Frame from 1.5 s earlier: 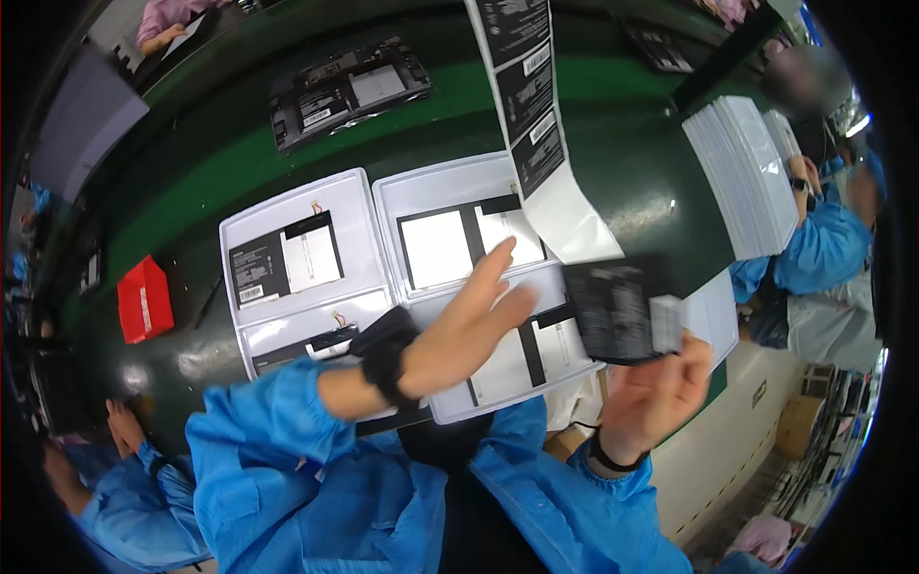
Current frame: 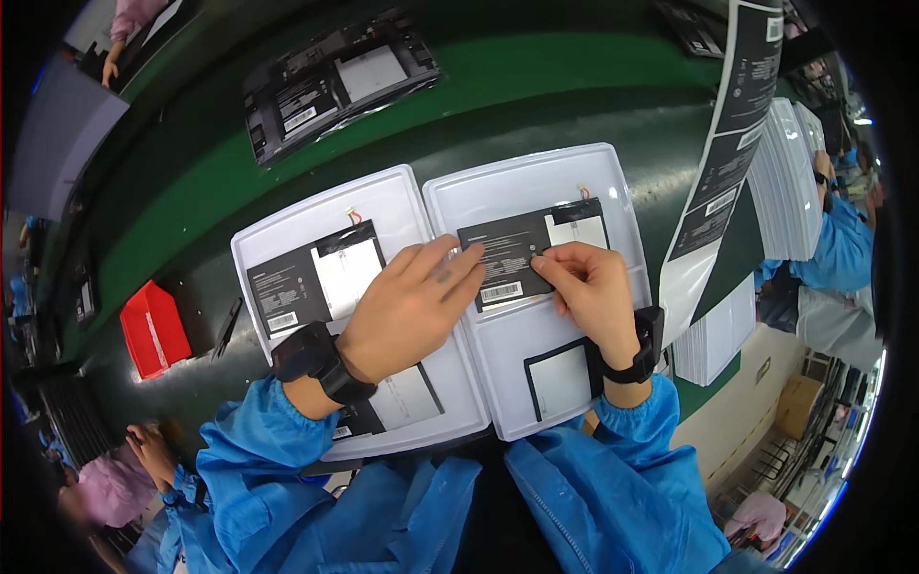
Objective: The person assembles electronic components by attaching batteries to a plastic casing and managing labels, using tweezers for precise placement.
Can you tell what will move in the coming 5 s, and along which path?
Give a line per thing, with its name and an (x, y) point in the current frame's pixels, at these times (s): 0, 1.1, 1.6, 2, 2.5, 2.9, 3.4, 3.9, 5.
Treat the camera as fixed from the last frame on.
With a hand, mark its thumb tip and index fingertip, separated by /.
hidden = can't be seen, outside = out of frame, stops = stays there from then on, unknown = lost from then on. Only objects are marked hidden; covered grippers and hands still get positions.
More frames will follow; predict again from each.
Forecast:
black barcode label: (705, 224) (688, 262) (700, 276) (747, 293) (574, 395) (553, 400) (568, 377) (564, 374) (573, 384)
long strip of black labels: (725, 165) (675, 82) (718, 98) (745, 62) stops
white plastic tray with two batteries: (538, 294) (538, 294) (538, 294) (538, 294) (538, 294) (538, 294) (538, 294) (538, 294) (568, 295)
left hand: (448, 299)/(476, 273) (713, 197)/(711, 176) (720, 201)/(716, 181) (652, 270)/(622, 209) (550, 387)/(550, 373) (509, 397)/(505, 388) (484, 412)/(504, 392) (501, 413)/(517, 391) (492, 350)/(463, 337)
right hand: (538, 263)/(538, 265) (727, 231)/(736, 217) (731, 253)/(746, 249) (761, 346)/(760, 332) (609, 391)/(612, 352) (577, 386)/(576, 378) (597, 373)/(593, 372) (592, 372)/(589, 370) (671, 330)/(675, 320)

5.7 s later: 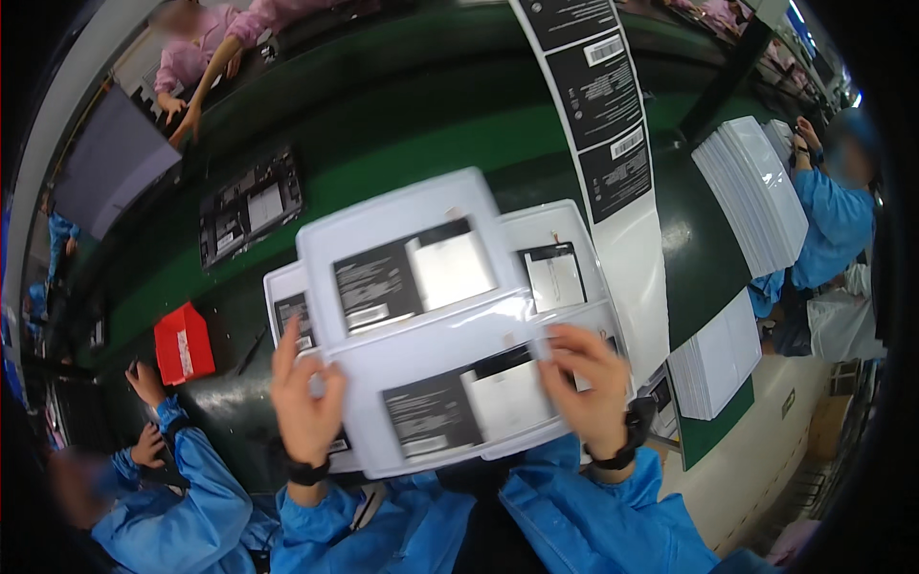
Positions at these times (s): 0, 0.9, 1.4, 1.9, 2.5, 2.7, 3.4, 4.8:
black barcode label: (376, 288) (306, 316) stops
black barcode label: (431, 416) hidden hidden hidden hidden (348, 415) hidden hidden
white plastic tray with two batteries: (427, 323) (513, 330) stops
black tweezers: (250, 353) (321, 339) (369, 329) (406, 294) (415, 293) (416, 294) hidden hidden
black device casing with circuit board: (250, 205) (250, 205) (250, 205) (250, 205) (249, 174) (293, 155) (541, 66) (571, 76)
left hand: (329, 370)/(322, 376) (235, 363)/(220, 353) (326, 345)/(326, 333) (195, 227)/(188, 227) (190, 198)/(204, 196) (203, 173)/(217, 177) (449, 58)/(460, 73) (484, 90)/(482, 82)
right hand: (546, 365)/(552, 354) (380, 389)/(383, 363) (369, 334)/(369, 320) (384, 301)/(388, 305) (390, 296)/(400, 311) (390, 294)/(402, 308) (506, 198)/(500, 194) (482, 201)/(478, 214)

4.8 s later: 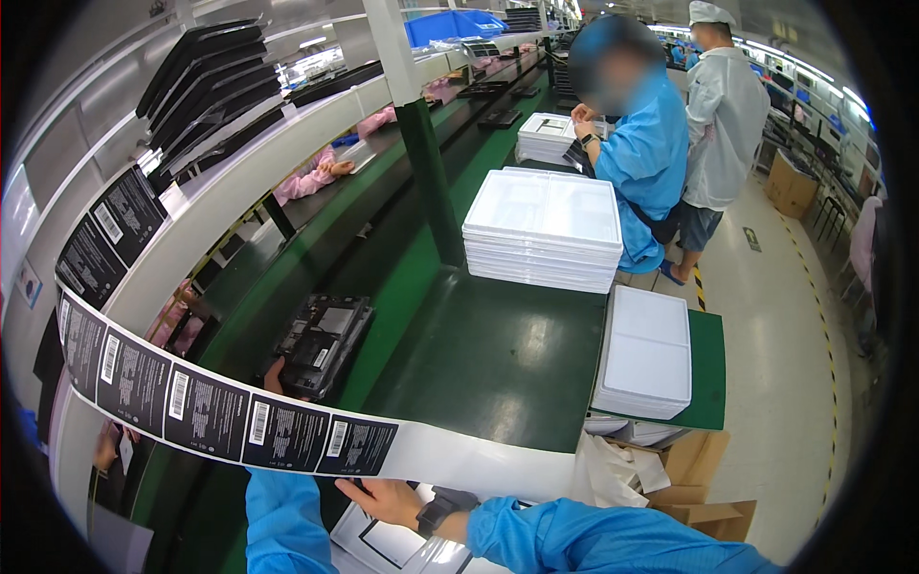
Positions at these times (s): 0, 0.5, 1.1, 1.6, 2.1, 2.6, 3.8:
black device casing with circuit board: (322, 342) (309, 380) outside outside outside outside outside
black device casing with circuit board: (342, 359) hidden hidden hidden hidden hidden outside
left hand: (293, 381)/(291, 369) (243, 415)/(259, 406) outside outside outside/(334, 562) (399, 569)/(394, 563) outside
right hand: (341, 485)/(352, 486) (341, 472)/(354, 480) (387, 438)/(387, 438) (364, 455)/(365, 441) (367, 453)/(369, 439) (366, 454)/(366, 443) (449, 565)/(431, 552)

